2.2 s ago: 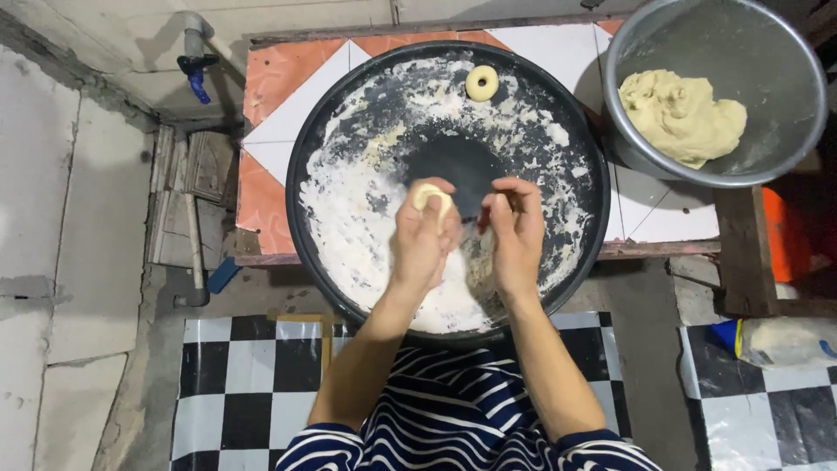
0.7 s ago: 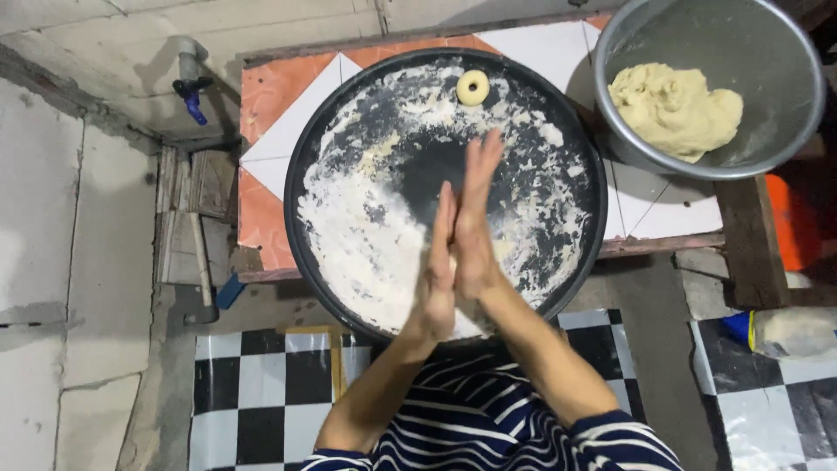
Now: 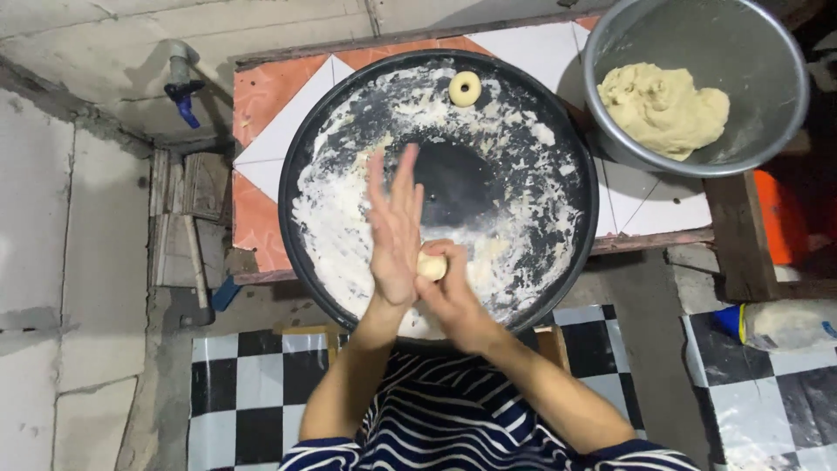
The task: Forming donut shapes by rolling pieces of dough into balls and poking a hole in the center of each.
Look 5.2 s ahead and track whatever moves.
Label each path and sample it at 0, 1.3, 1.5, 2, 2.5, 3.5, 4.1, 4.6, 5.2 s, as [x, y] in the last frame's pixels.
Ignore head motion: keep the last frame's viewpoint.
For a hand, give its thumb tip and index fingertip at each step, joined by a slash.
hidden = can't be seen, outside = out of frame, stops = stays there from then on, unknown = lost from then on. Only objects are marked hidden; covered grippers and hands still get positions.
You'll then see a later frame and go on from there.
small piece of dough: [432, 266] [442, 177] [437, 176] [443, 185] [435, 165] [428, 168] [434, 202] [437, 199] [440, 197]
left hand: [364, 212]/[378, 152] [349, 229]/[306, 200] [348, 232]/[308, 202] [346, 228]/[298, 198] [326, 223]/[291, 195] [295, 242]/[295, 214] [290, 234]/[289, 212] stops
right hand: [421, 277]/[425, 254] [437, 181]/[452, 158] [436, 170]/[443, 171] [448, 193]/[455, 165] [442, 160]/[442, 156] [434, 161]/[434, 147] [454, 206]/[448, 199] [438, 164]/[434, 159] [444, 203]/[440, 151]

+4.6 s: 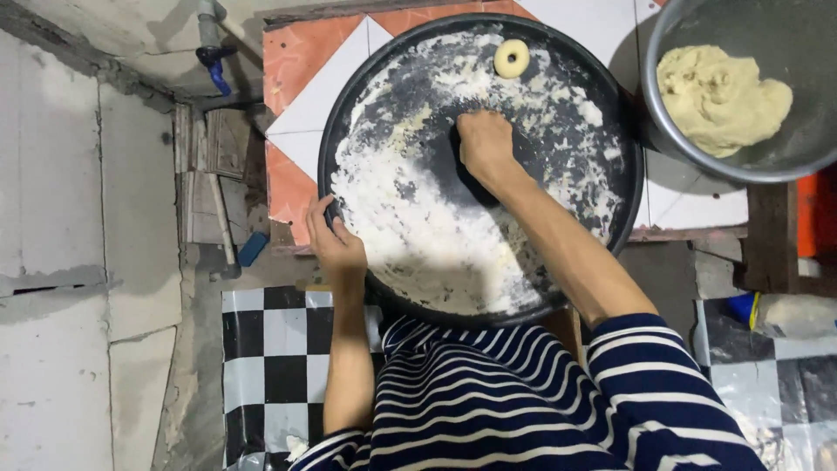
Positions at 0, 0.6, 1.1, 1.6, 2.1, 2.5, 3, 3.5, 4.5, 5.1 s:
small piece of dough: [470, 180] [473, 177] [471, 166] [468, 156] [466, 146] [468, 155] [471, 168] [466, 154] [462, 145] [476, 159]
left hand: [331, 219]/[332, 195] [333, 216]/[328, 196] [331, 216]/[328, 196] [332, 212]/[329, 190] [336, 215]/[334, 192] [334, 218]/[329, 193] [337, 217]/[324, 191] [336, 222]/[308, 199] [333, 216]/[322, 196] [337, 213]/[333, 192]
right hand: [474, 143]/[470, 138] [477, 183]/[476, 129] [464, 142]/[460, 136] [473, 183]/[472, 167] [466, 151]/[474, 137] [478, 178]/[475, 165] [478, 165]/[478, 130] [478, 170]/[475, 158] [470, 137]/[470, 137] [479, 156]/[482, 129]

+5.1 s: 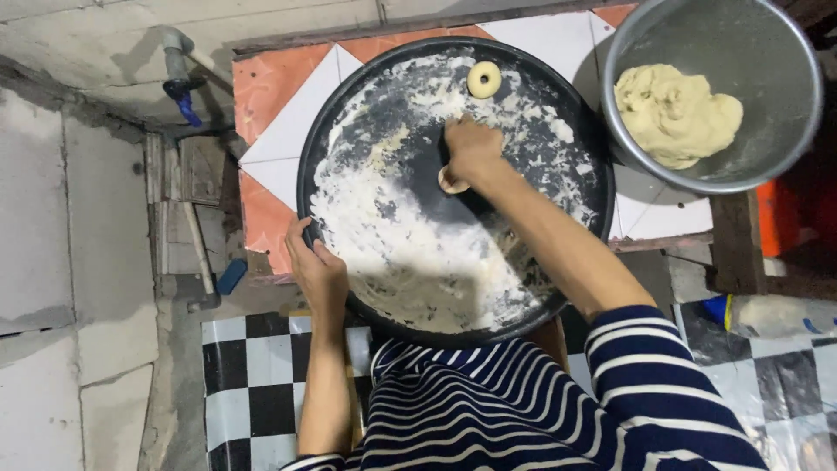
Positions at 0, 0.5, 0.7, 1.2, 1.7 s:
right hand: [454, 177]/[456, 150] [446, 157]/[445, 154] [465, 195]/[459, 180] [455, 184]/[463, 137] [443, 164]/[447, 160]

